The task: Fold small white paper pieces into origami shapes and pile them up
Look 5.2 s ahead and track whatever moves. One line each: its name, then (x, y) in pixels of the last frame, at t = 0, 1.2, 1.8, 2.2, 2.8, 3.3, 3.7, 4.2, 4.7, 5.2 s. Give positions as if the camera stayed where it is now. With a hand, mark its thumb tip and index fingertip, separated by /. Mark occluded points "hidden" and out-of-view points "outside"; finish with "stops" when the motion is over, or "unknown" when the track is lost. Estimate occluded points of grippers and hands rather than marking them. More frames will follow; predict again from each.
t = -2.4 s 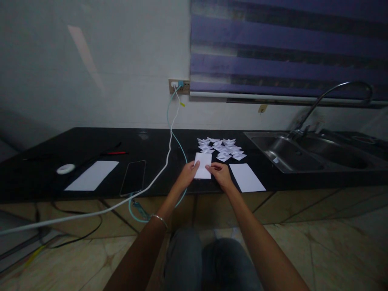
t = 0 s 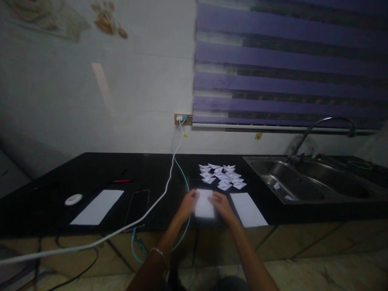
left hand: (201, 193)/(200, 197) (200, 197)/(202, 193) (202, 200)/(205, 196) (204, 197)/(206, 199) (203, 196)/(203, 201) (202, 196)/(203, 199) (204, 200)/(204, 201) (205, 200)/(204, 205) (202, 198)/(203, 203) (206, 203)/(206, 202)

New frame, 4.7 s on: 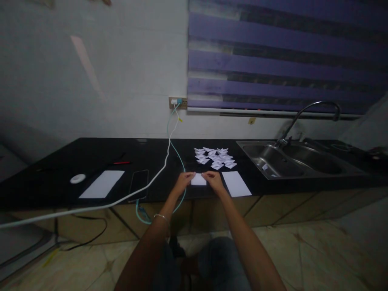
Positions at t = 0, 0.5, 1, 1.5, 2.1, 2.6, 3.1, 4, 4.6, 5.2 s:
left hand: (196, 174)/(197, 179) (200, 178)/(200, 178) (199, 176)/(198, 183) (197, 173)/(196, 183) (196, 172)/(198, 181) (193, 169)/(196, 177) (196, 172)/(200, 176) (196, 173)/(200, 171) stops
right hand: (203, 175)/(202, 176) (202, 176)/(201, 176) (205, 173)/(206, 176) (204, 174)/(205, 177) (203, 175)/(202, 177) (198, 178)/(203, 173) (195, 182)/(200, 176) (202, 174)/(200, 176) stops

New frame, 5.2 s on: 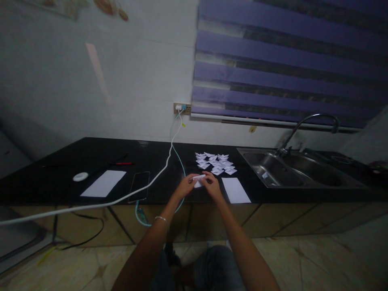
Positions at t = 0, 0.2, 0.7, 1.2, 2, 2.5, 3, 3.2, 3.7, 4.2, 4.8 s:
left hand: (198, 180)/(200, 176) (199, 180)/(200, 177) (198, 181)/(199, 177) (196, 179)/(198, 176) (196, 178)/(198, 176) (196, 178)/(198, 177) (195, 178)/(198, 178) (195, 178)/(197, 177) (198, 180)/(198, 183) (200, 182)/(200, 185) (201, 185)/(200, 190)

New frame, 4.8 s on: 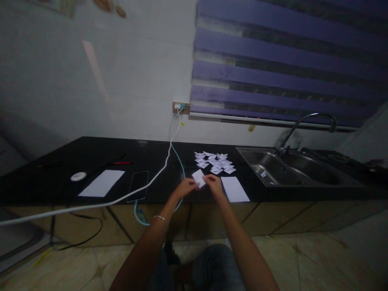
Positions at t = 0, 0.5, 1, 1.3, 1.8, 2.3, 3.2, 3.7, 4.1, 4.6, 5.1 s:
left hand: (200, 184)/(200, 189) (195, 177)/(196, 178) (196, 179)/(197, 178) (195, 178)/(197, 176) (196, 178)/(196, 177) (196, 178)/(192, 171) (196, 179)/(195, 174) (199, 182)/(199, 180) (198, 182)/(197, 181) (195, 176)/(194, 189) (194, 175)/(195, 190)

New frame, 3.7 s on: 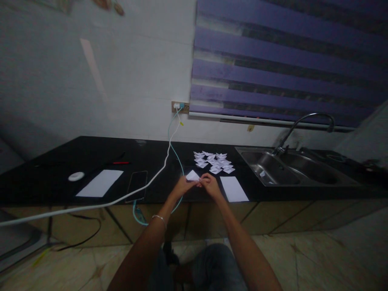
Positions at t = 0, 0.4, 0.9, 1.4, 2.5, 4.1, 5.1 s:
left hand: (199, 182)/(198, 180) (198, 181)/(197, 181) (195, 176)/(193, 189) (194, 175)/(195, 190) (197, 178)/(196, 184) (197, 182)/(196, 179) (197, 182)/(197, 182)
right hand: (201, 179)/(201, 179) (198, 181)/(199, 180) (200, 179)/(198, 180) (201, 180)/(199, 183) (196, 184)/(197, 185) (199, 180)/(198, 170) (203, 179)/(205, 176)

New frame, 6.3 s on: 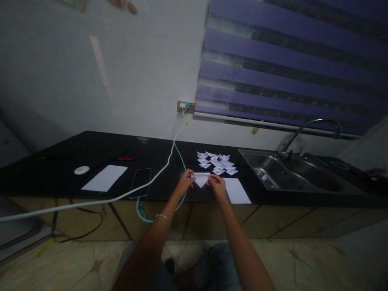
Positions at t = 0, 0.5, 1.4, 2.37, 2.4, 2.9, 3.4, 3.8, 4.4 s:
left hand: (196, 178)/(194, 175) (195, 176)/(198, 174) (196, 178)/(196, 178) (199, 179)/(195, 172) (199, 179)/(196, 173) (199, 180)/(199, 179) (201, 181)/(201, 180) (200, 180)/(200, 181) (197, 176)/(195, 184)
right hand: (210, 178)/(209, 176) (211, 177)/(210, 174) (208, 180)/(206, 177) (207, 181)/(205, 177) (208, 181)/(205, 177) (212, 179)/(211, 169) (202, 181)/(202, 181) (204, 181)/(203, 181) (207, 180)/(205, 181)

